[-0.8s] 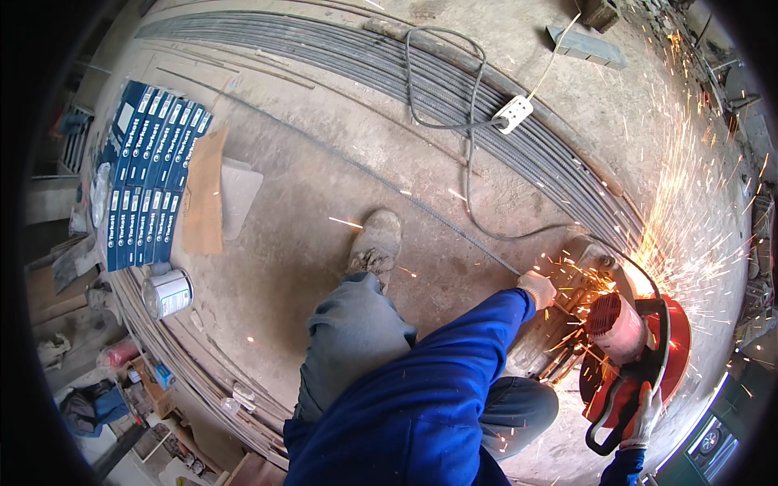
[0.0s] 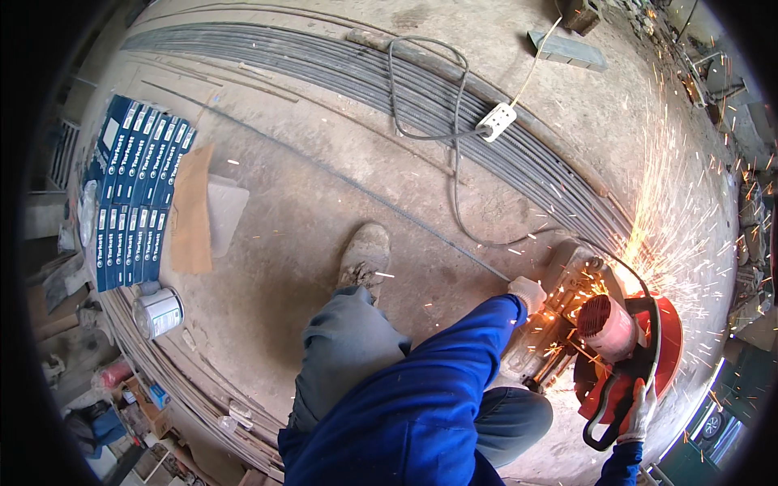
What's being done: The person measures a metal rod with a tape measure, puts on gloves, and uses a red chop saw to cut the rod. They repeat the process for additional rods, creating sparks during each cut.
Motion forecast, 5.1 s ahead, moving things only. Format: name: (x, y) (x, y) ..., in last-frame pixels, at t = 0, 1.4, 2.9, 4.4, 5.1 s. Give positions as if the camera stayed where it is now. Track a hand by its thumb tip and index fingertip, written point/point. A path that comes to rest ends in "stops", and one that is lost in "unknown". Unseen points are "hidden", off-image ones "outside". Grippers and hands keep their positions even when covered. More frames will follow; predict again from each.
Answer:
red chop saw: (617, 340) (631, 328) (641, 323) stops
long metal rod: (334, 173) (340, 186) (356, 171) (311, 139) (293, 143)
short metal rod: hidden (578, 392) (586, 383) (594, 367) (600, 368)
left hand: (541, 308)/(534, 302) (532, 306)/(522, 300) (464, 221)/(455, 214) (395, 209)/(392, 199) (631, 318)/(660, 293)
right hand: (643, 383)/(642, 376) (679, 359)/(693, 344) (540, 389)/(541, 392) (581, 372)/(581, 374) (602, 341)/(609, 337)

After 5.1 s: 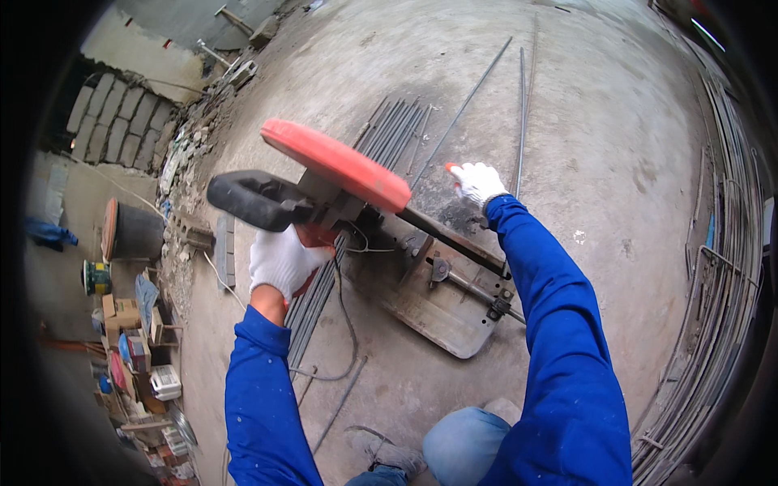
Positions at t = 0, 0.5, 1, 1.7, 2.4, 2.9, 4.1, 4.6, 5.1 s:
short metal rod: (520, 152) (520, 152) (520, 152) (524, 148) (617, 170) (646, 116) (634, 69) (632, 52) (629, 36)
short metal rod: (455, 122) (455, 122) (471, 112) (513, 139) (611, 192) (639, 131) (628, 76) (625, 59) (622, 43)
black power cord with plug: (310, 374) (310, 374) (310, 374) (310, 374) (310, 374) (310, 374) (319, 374) (337, 364) (365, 367)
left hand: (329, 256)/(298, 217) (326, 263)/(297, 222) (330, 262)/(298, 223) (327, 256)/(306, 228) (328, 219)/(298, 199) (265, 356)/(268, 357) (282, 352)/(281, 354) (241, 346)/(260, 335) (286, 314)/(266, 322)
right hand: (458, 184)/(453, 172) (423, 190)/(433, 192) (429, 166)/(447, 162) (514, 217)/(528, 206) (666, 257)/(669, 254) (755, 157)/(751, 147) unknown

